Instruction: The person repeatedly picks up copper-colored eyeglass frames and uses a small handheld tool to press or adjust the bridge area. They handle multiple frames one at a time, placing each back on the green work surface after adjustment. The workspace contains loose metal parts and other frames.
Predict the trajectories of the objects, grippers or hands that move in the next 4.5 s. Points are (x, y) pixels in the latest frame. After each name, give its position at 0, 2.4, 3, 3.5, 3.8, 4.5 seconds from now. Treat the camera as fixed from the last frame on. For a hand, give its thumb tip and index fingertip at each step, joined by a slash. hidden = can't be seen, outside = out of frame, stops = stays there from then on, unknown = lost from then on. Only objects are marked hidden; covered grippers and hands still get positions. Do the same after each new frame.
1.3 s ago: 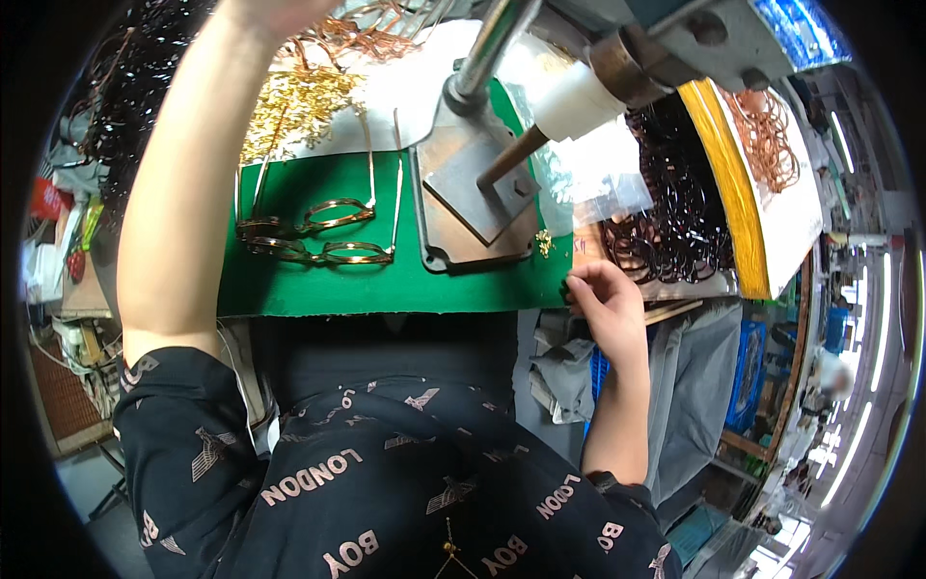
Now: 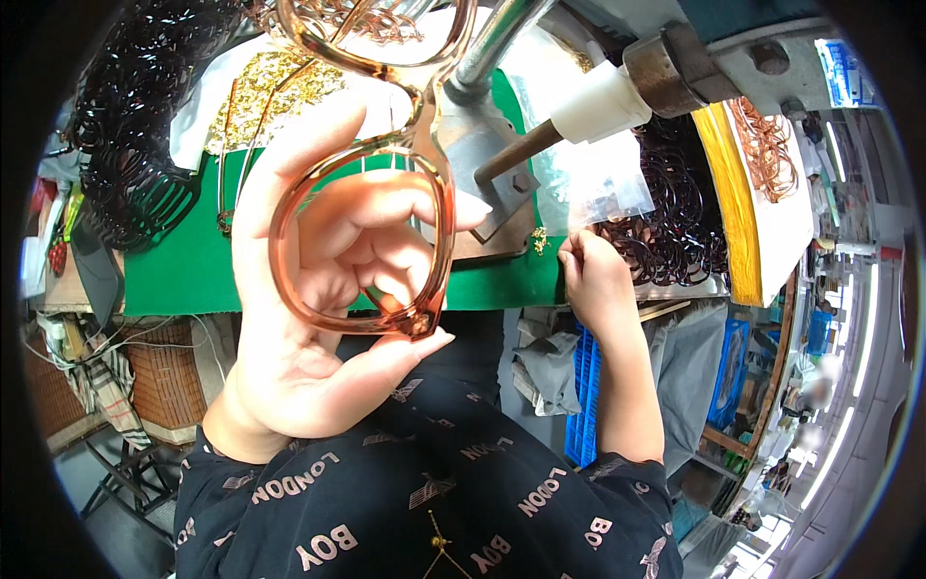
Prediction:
copper translucent eyeglass frame: (405, 138) (558, 16) (428, 192) (526, 355) (502, 333) (501, 327)
left hand: (451, 336)/(312, 95) (650, 166)/outside (474, 456)/(435, 117) (555, 454)/(550, 377) (547, 378)/(557, 340) (557, 372)/(559, 342)

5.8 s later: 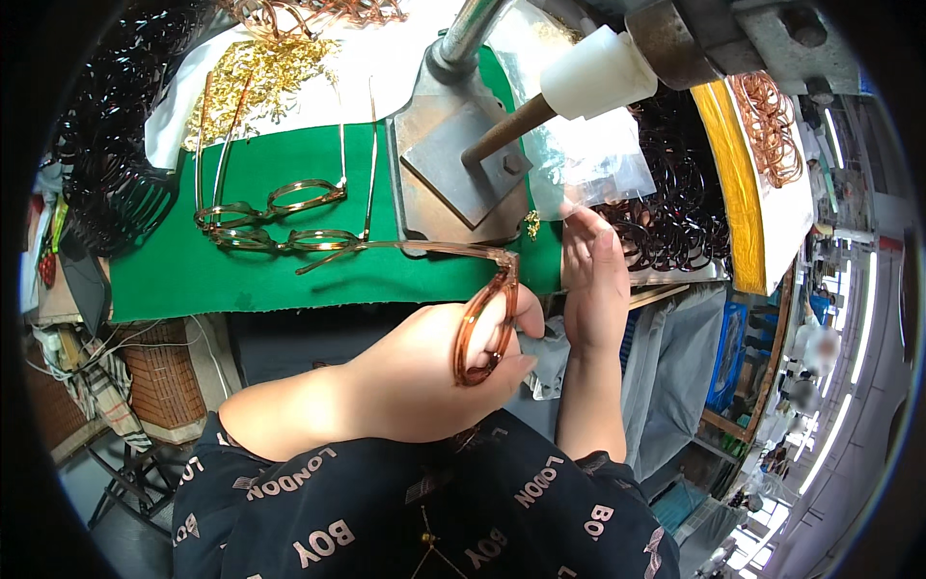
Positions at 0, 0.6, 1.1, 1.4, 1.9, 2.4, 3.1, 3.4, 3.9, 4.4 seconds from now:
copper translucent eyeglass frame: (488, 326) (478, 333) (482, 341) (480, 339) (488, 327) (492, 321) (494, 326) (492, 328) (487, 362) (490, 366)
left hand: (523, 368)/(525, 338) (516, 376)/(524, 347) (520, 384)/(525, 356) (522, 383)/(525, 358) (527, 375)/(529, 345) (532, 357)/(536, 319) (527, 351)/(521, 316) (539, 374)/(538, 337) (551, 408)/(550, 379) (553, 428)/(560, 394)
right hand: (612, 233)/(578, 207) (594, 234)/(573, 204) (545, 234)/(547, 236) (546, 238)/(547, 240) (558, 237)/(561, 234) (515, 279)/(532, 263) (522, 279)/(529, 267) (526, 284)/(532, 268) (531, 267)/(500, 232) (534, 280)/(486, 249)

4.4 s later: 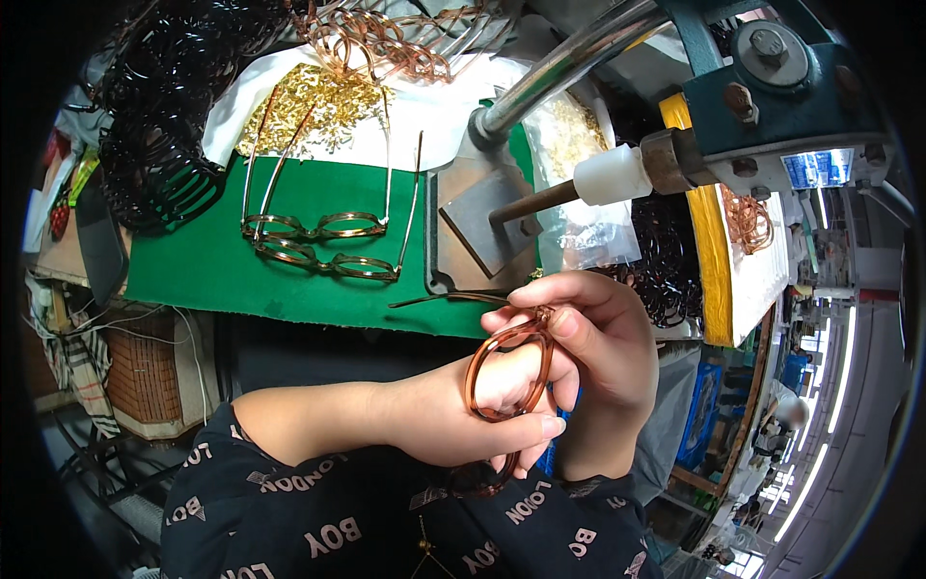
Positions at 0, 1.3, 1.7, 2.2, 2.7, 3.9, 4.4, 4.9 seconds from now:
copper translucent eyeglass frame: (511, 381) (513, 368) (515, 374) (511, 375) (509, 366) (600, 236) (619, 243) (634, 265)
metal press lever: (893, 203) (893, 203) (893, 203) (893, 203) (893, 203) (893, 203) (893, 203) (872, 282)
left hand: (556, 432)/(560, 409) (557, 410)/(554, 393) (560, 413)/(555, 405) (566, 421)/(564, 402) (567, 405)/(563, 386) (669, 249)/(658, 284) (678, 249)/(667, 291) (680, 270)/(682, 306)
right hand: (551, 316)/(517, 290) (544, 301)/(516, 280) (544, 306)/(518, 286) (557, 301)/(523, 286) (602, 268)/(506, 261) (694, 291)/(642, 253) (803, 290)/(778, 229) unknown

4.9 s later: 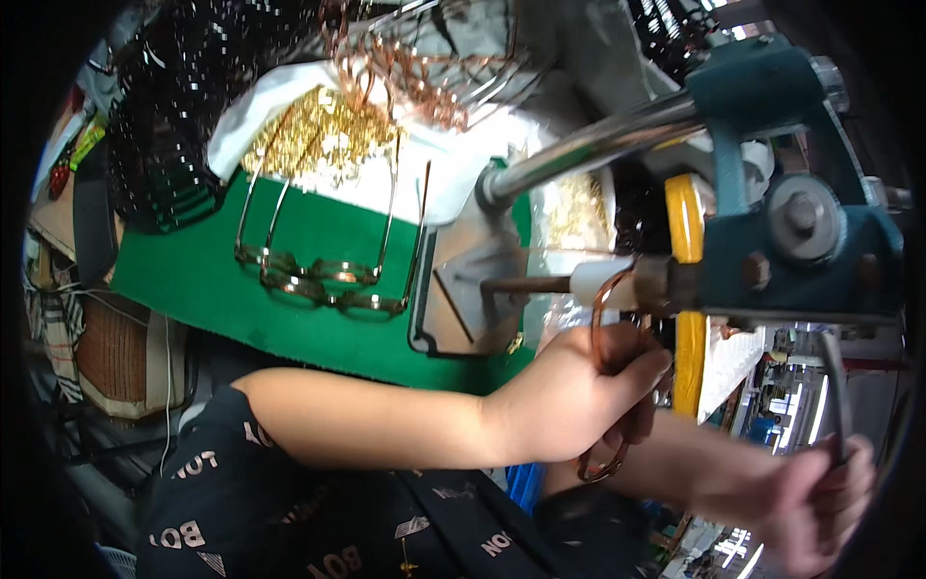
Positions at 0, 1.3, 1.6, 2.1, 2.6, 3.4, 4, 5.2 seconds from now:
copper translucent eyeglass frame: (615, 355) (329, 340) stops
copper translucent eyeglass frame: hidden hidden (427, 14) (220, 132) (456, 254) (522, 247) (595, 199) (570, 241)
metal press lever: (836, 394) hidden hidden hidden hidden (893, 338) stops
left hand: (657, 367)/(654, 398) (343, 134)/(352, 108) outside (176, 3)/outside (478, 409)/(426, 173) (525, 399)/(505, 229) (605, 338)/(579, 183) (575, 383)/(561, 222)

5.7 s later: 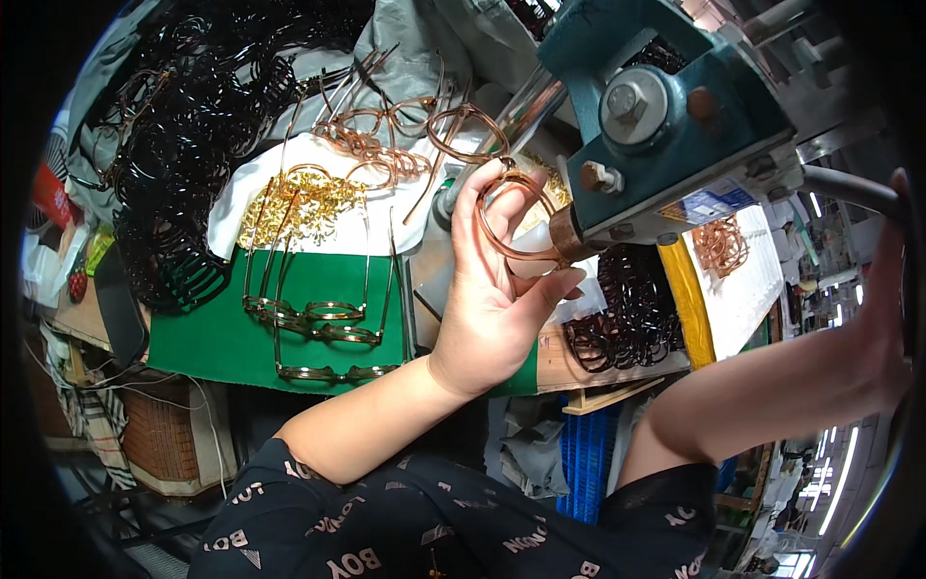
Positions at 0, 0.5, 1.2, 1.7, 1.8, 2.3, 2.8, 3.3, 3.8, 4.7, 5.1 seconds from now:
copper translucent eyeglass frame: (506, 171) (485, 215) (394, 315) (361, 475) (446, 434) (481, 411) (463, 419) (475, 417) (473, 442) (496, 425) (488, 414)
left hand: (571, 282)/(497, 163) (540, 318)/(468, 167) (352, 360)/(373, 336) (459, 537)/(478, 500) (500, 486)/(505, 456) (497, 433)/(502, 415) (520, 452)/(515, 456) (512, 448)/(505, 442) (505, 478)/(507, 465) (524, 445)/(519, 429) (504, 438)/(511, 420)

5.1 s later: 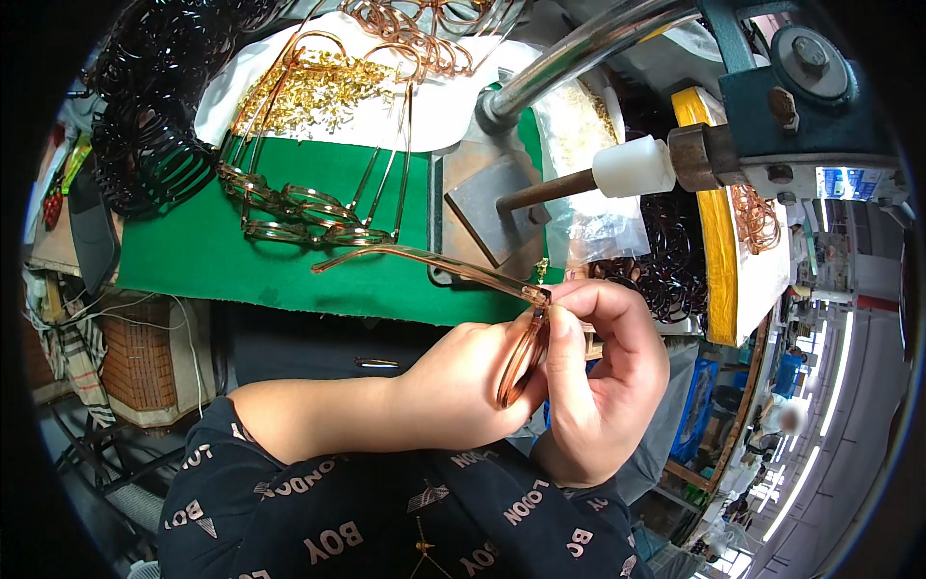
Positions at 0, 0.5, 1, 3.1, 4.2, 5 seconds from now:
copper translucent eyeglass frame: (524, 355) (522, 378) (529, 382) (641, 251) (387, 325) (343, 272)
left hand: (531, 382)/(543, 363) (568, 424)/(564, 413) (566, 427)/(563, 418) (688, 259)/(685, 302) (401, 332)/(376, 318) outside
right hand: (553, 317)/(565, 305) (573, 330)/(581, 302) (562, 321)/(561, 295) unknown

